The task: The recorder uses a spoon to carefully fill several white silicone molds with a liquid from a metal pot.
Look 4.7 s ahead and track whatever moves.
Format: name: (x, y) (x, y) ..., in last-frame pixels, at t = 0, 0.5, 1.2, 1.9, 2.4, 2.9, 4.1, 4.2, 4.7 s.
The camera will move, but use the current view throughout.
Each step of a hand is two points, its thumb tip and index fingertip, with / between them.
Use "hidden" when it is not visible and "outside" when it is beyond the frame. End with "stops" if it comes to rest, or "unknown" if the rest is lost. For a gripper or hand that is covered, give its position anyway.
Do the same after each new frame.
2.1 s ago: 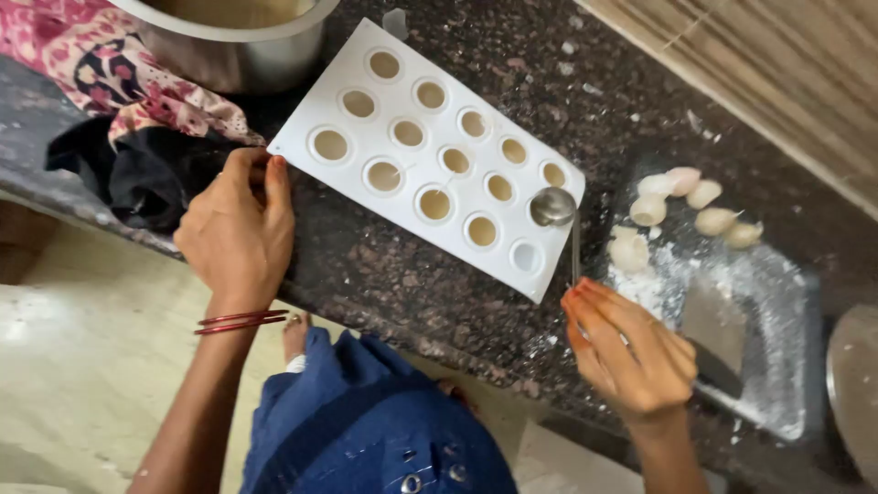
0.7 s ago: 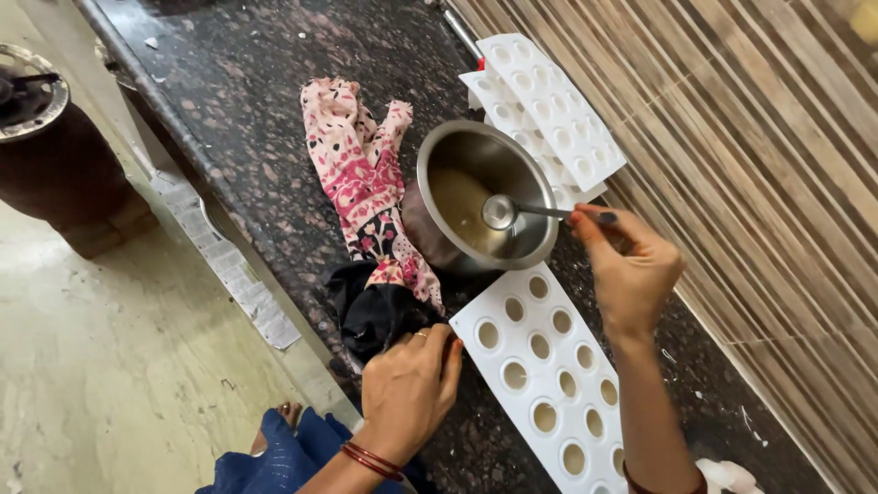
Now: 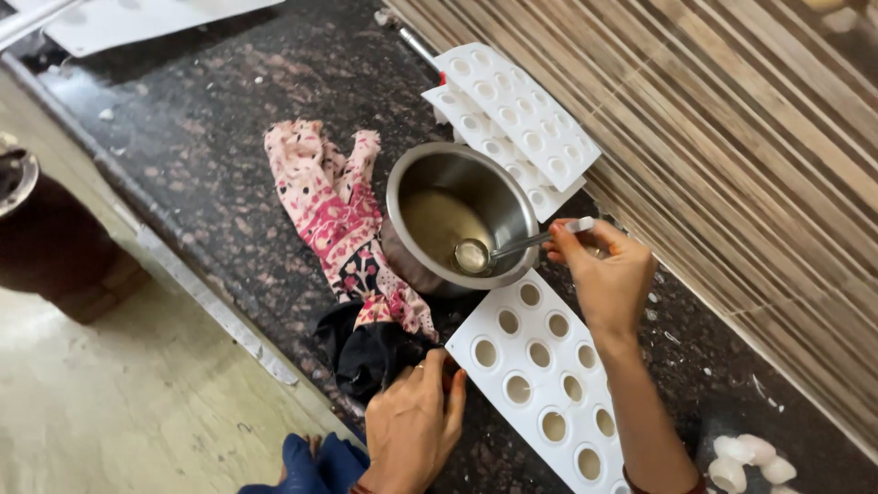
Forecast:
small steel ladle spoon: (519, 244) (575, 229) (698, 323) outside outside outside outside outside outside
left hand: (463, 373)/(446, 364) (463, 368)/(447, 345) (475, 373)/(460, 367) (548, 456)/(532, 441) (582, 491)/(581, 486) outside outside outside (579, 491)/outside
right hand: (558, 226)/(556, 221) (630, 206)/(628, 204) (768, 307)/(759, 305) outside outside outside outside outside outside

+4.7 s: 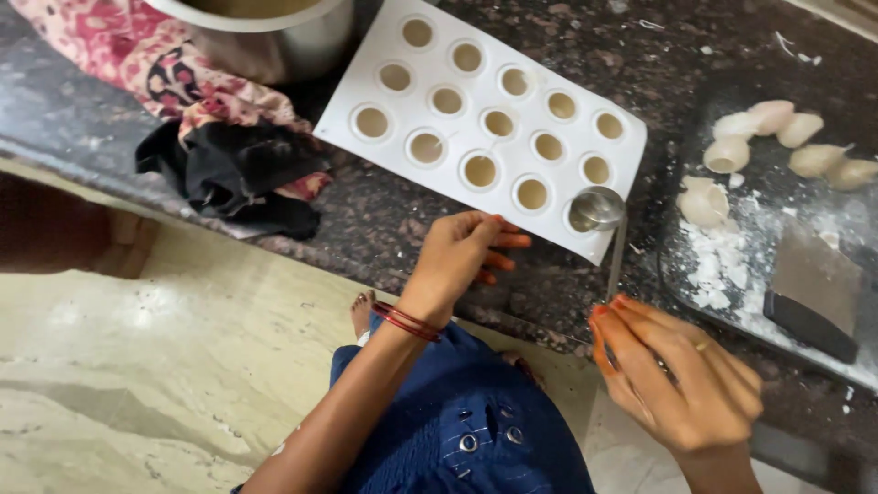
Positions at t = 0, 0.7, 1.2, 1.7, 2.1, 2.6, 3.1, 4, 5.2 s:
small steel ladle spoon: (619, 243) (737, 85) outside outside outside outside outside (734, 179) (722, 227)
left hand: (496, 218)/(513, 233) (364, 200)/(336, 159) (344, 178)/(316, 151) (349, 184)/(325, 156) (350, 184)/(325, 152) (351, 186)/(331, 152) (352, 179)/(333, 153) (366, 190)/(358, 177) (367, 201)/(359, 193)
right hand: (607, 318)/(609, 309) outside/(875, 63) outside outside outside outside outside (816, 155)/(824, 136) (773, 220)/(791, 200)

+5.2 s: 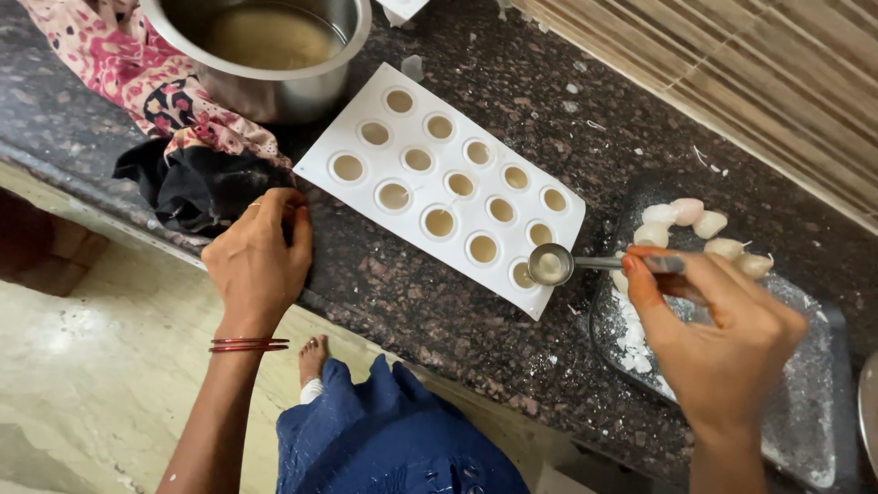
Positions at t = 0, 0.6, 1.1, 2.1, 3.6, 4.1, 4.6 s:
small steel ladle spoon: (599, 262) (575, 283) (557, 278) (548, 268) (584, 191) (565, 194) (563, 194)
left hand: (300, 209)/(294, 201) (304, 215)/(298, 211) (306, 212)/(299, 205) (307, 206)/(301, 199) (303, 195)/(301, 186) (308, 217)/(307, 207) (311, 222)/(311, 207)
right hand: (637, 259)/(650, 243) (604, 293)/(614, 278) (576, 309)/(584, 295) (545, 330)/(550, 311) (609, 258)/(623, 239) (558, 259)/(572, 240) (534, 263)/(542, 249)

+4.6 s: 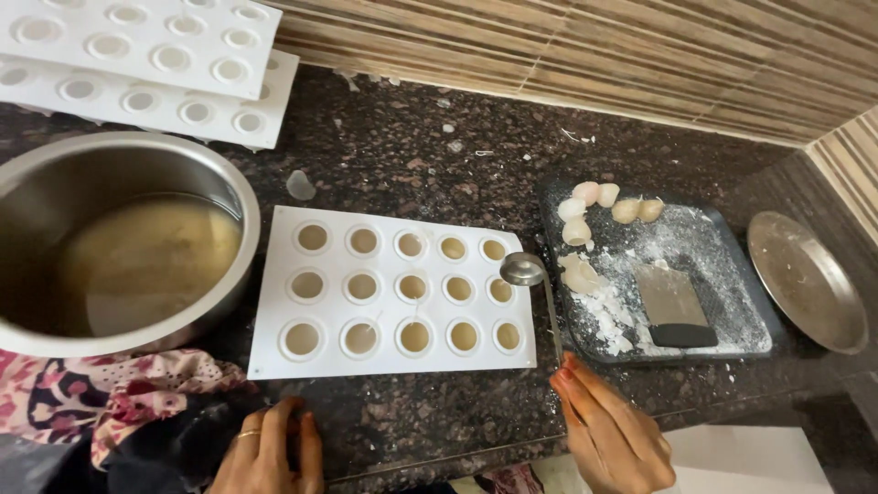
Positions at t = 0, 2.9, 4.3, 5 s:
small steel ladle spoon: (550, 302) (604, 256) (594, 290) (630, 303)
left hand: (302, 415)/(295, 402) (268, 430)/(269, 427) (269, 436)/(277, 422) (291, 435)/(291, 422)
right hand: (557, 376)/(566, 371) (642, 261)/(644, 244) (613, 319)/(623, 305) (674, 319)/(677, 305)

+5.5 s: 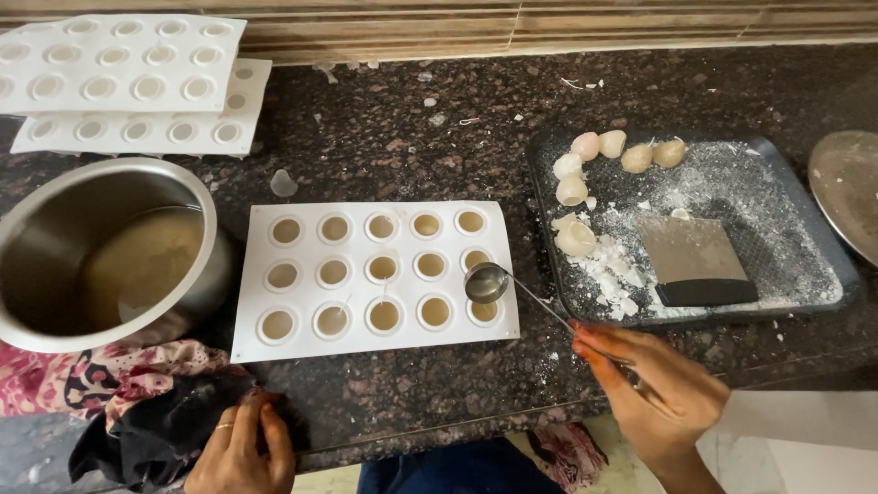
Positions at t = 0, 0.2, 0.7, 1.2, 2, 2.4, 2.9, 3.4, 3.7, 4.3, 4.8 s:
small steel ladle spoon: (543, 305) (539, 305) (561, 266) (490, 267) (491, 205) (222, 240) (202, 296) (208, 247) stops
white fifteen-cavity silicone mold: (381, 269) (381, 269) (381, 269) (381, 269) (381, 269) (381, 269) (381, 269) (381, 269) (381, 269) (415, 277) (414, 278)
left hand: (264, 404)/(264, 392) (262, 406)/(263, 392) (264, 408)/(260, 392) (260, 413)/(258, 396) (285, 412)/(277, 402) (310, 414)/(304, 404) (330, 397)/(321, 396) (314, 229)/(336, 199) (354, 178)/(356, 182) (320, 208)/(326, 205) (307, 213)/(312, 208)
right hand: (583, 341)/(594, 321) (581, 348)/(591, 332) (621, 287)/(625, 271) (518, 313)/(523, 302) (540, 213)/(538, 217) (176, 233)/(173, 217) (136, 329)/(132, 299) (515, 168)/(504, 160) (527, 190)/(514, 183) (521, 209)/(509, 208) (521, 209)/(515, 209)

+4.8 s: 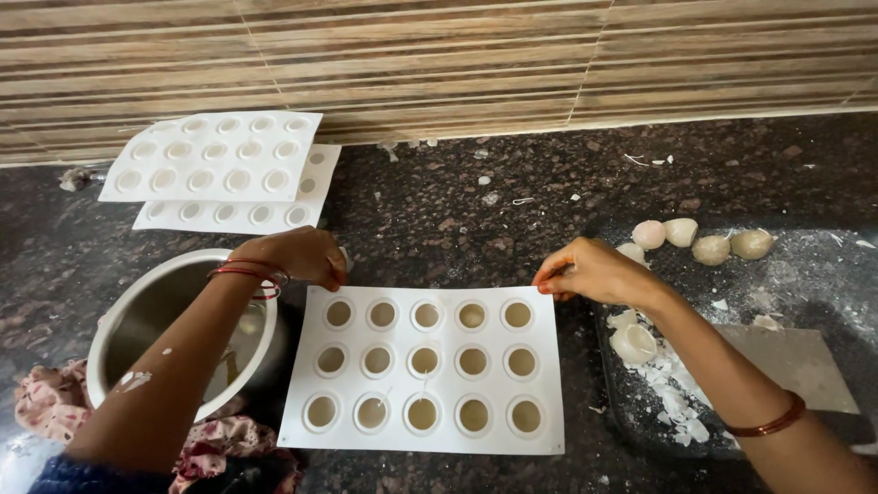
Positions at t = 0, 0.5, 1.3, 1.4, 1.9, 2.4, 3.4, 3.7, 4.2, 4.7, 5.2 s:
white fifteen-cavity silicone mold: (424, 361) (427, 354) (435, 323) (437, 320) (445, 295) (451, 269) (456, 243) (455, 238) (463, 244) stops
left hand: (332, 290)/(338, 283) (333, 281)/(343, 272) (346, 255)/(356, 250) (350, 251)/(358, 246) (360, 232)/(371, 224) (366, 213)/(376, 208) (379, 190)/(388, 184) (380, 188)/(386, 183) (374, 175)/(384, 173) (163, 179)/(178, 162) (44, 231)/(48, 218)
right hand: (541, 291)/(536, 289) (551, 286)/(541, 280) (557, 259)/(547, 256) (559, 256)/(547, 252) (562, 235)/(553, 233) (563, 211)/(555, 208) (561, 191)/(553, 189) (559, 186)/(552, 182) (560, 183)/(554, 185) (620, 177)/(615, 177) (456, 205)/(463, 204)

